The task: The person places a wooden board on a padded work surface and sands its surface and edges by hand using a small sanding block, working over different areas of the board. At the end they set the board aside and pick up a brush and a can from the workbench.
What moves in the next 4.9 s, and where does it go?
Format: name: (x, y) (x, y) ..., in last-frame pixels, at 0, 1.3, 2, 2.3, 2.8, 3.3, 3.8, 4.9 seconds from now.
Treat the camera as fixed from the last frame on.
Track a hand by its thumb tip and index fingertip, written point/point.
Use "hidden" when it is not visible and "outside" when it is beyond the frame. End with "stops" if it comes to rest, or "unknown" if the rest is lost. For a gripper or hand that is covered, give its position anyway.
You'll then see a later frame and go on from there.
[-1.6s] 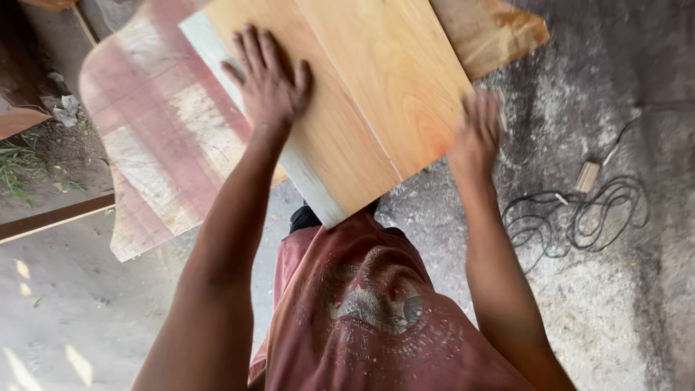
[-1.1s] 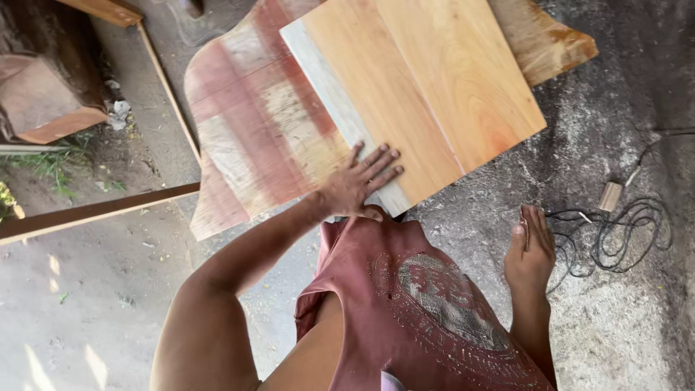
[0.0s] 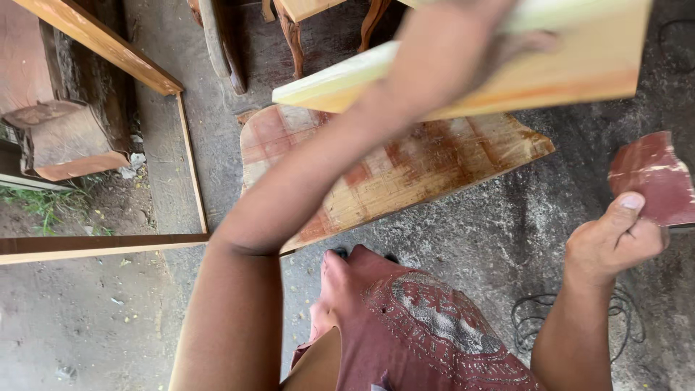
light wooden board: (489, 65) (316, 163) (402, 162) stops
reddish sandpaper piece: (654, 179) (500, 171) (453, 235) (427, 247) (341, 210) (471, 196) (487, 175) (468, 208)
left hand: (540, 49)/outside (314, 222)/(310, 218) (429, 226)/(445, 231) (416, 243)/(423, 238) (296, 233)/(291, 224) (342, 196)/(323, 172) (337, 191)/(320, 167) (333, 192)/(312, 164)
right hand: (630, 198)/(604, 215) (499, 172)/(501, 173) (463, 241)/(452, 238) (429, 248)/(417, 228) (335, 226)/(329, 199) (456, 200)/(452, 187) (470, 187)/(466, 171) (466, 205)/(481, 203)

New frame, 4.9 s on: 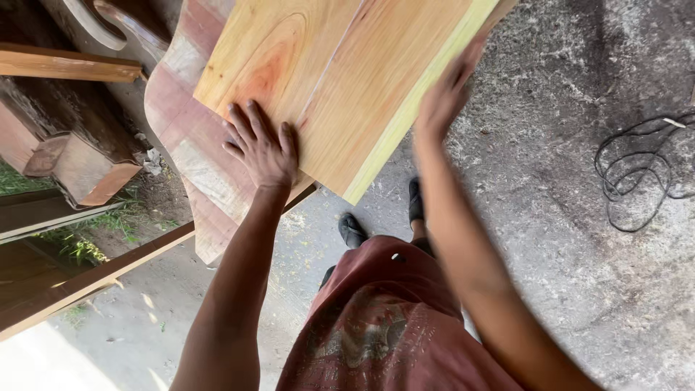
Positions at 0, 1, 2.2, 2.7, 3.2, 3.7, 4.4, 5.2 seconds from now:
reddish sandpaper piece: (467, 63) outside (367, 134) (398, 98) (435, 42) outside (395, 151) (562, 147)
left hand: (285, 123)/(246, 101) (292, 121)/(252, 101) (285, 121)/(250, 100) (283, 124)/(250, 103) (286, 122)/(250, 102) (285, 125)/(249, 105) (280, 124)/(245, 106) (342, 139)/(289, 109)
right hand: (459, 61)/(486, 46) (452, 22)/outside (368, 142)/(350, 135) (396, 110)/(379, 106) (427, 58)/(417, 50) (472, 17)/outside (399, 171)/(390, 146) (559, 142)/(546, 128)

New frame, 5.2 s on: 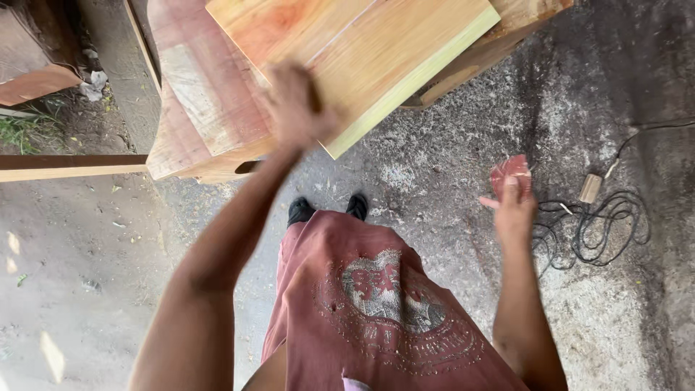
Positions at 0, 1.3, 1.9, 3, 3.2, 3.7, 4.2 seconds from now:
light wooden board: (353, 24) (353, 24) (353, 24) (353, 24) (353, 24) (328, 28) (348, 17)
reddish sandpaper piece: (510, 177) (442, 82) (366, 101) (410, 67) (351, 104) (325, 117) (404, 28)
left hand: (339, 111)/(299, 66) (283, 64)/(246, 23) (282, 61)/(243, 18) (285, 60)/(247, 19) (286, 62)/(249, 22) (255, 16)/outside (280, 119)/(250, 112)
right hand: (510, 172)/(502, 160) (425, 98)/(426, 66) (353, 114)/(354, 93) (392, 84)/(389, 68) (342, 124)/(342, 101) (327, 122)/(314, 109) (399, 35)/(398, 25)

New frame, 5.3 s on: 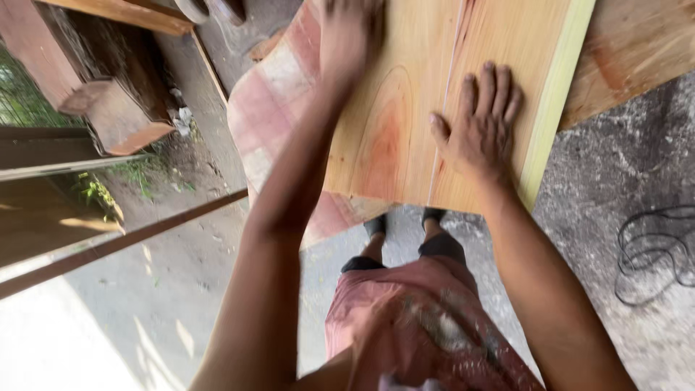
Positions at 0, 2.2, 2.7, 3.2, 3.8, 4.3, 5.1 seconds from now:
reddish sandpaper piece: (353, 5) (405, 107) (414, 84) (425, 57) (406, 156) (417, 164) (439, 178)
left hand: (384, 26)/outside (402, 127)/(409, 115) unknown

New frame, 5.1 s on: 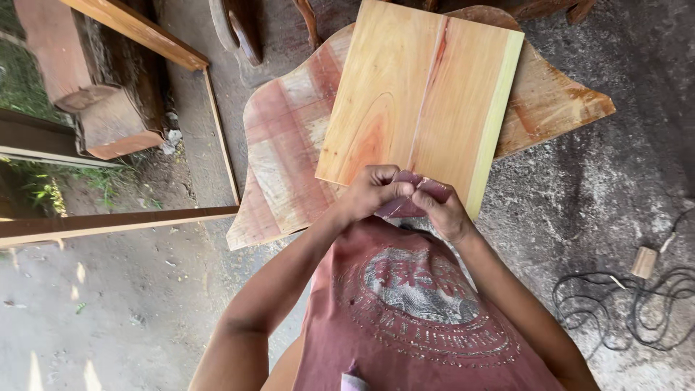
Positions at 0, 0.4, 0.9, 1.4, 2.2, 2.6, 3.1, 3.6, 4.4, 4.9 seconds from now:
reddish sandpaper piece: (415, 193) (474, 145) (484, 26) (475, 32) (490, 30) (484, 42) (470, 110) (481, 111) (464, 158) (494, 57)
left hand: (407, 183)/(404, 186) (372, 129)/(347, 106) (368, 131)/(337, 113) stops
right hand: (419, 193)/(405, 182) (457, 162)/(453, 137) (461, 52)/(465, 30) (448, 67)/(446, 48) (453, 70)/(449, 49) (457, 77)/(458, 53) (460, 104)/(458, 83) (469, 110)/(464, 89) (459, 150)/(461, 123) (471, 98)/(465, 81)

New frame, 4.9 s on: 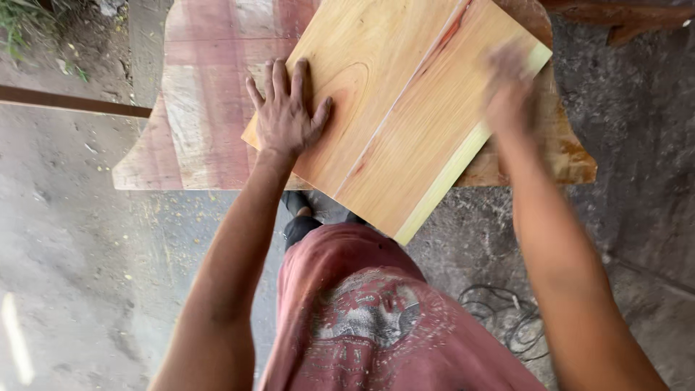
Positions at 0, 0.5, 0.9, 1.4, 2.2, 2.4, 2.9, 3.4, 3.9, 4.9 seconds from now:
reddish sandpaper piece: (510, 63) (495, 68) (482, 68) (378, 192) (424, 196) (419, 197) (438, 116) (416, 118) (484, 14) (425, 92)
left hand: (329, 100)/(297, 61) (330, 100)/(298, 61) (336, 97)/(301, 58) (333, 93)/(299, 53) (403, 205)/(414, 198) (410, 205)/(415, 193) (345, 93)/(309, 53) (342, 101)/(307, 60) (339, 96)/(304, 56) (338, 95)/(303, 57)
right hand: (465, 101)/(468, 78) (482, 73)/(495, 51) (459, 100)/(467, 72) (366, 203)/(366, 179) (415, 206)/(412, 186) (421, 189)/(408, 176) (419, 134)/(424, 103) (413, 116)/(399, 97) (444, 63)/(434, 48) (403, 113)/(400, 89)

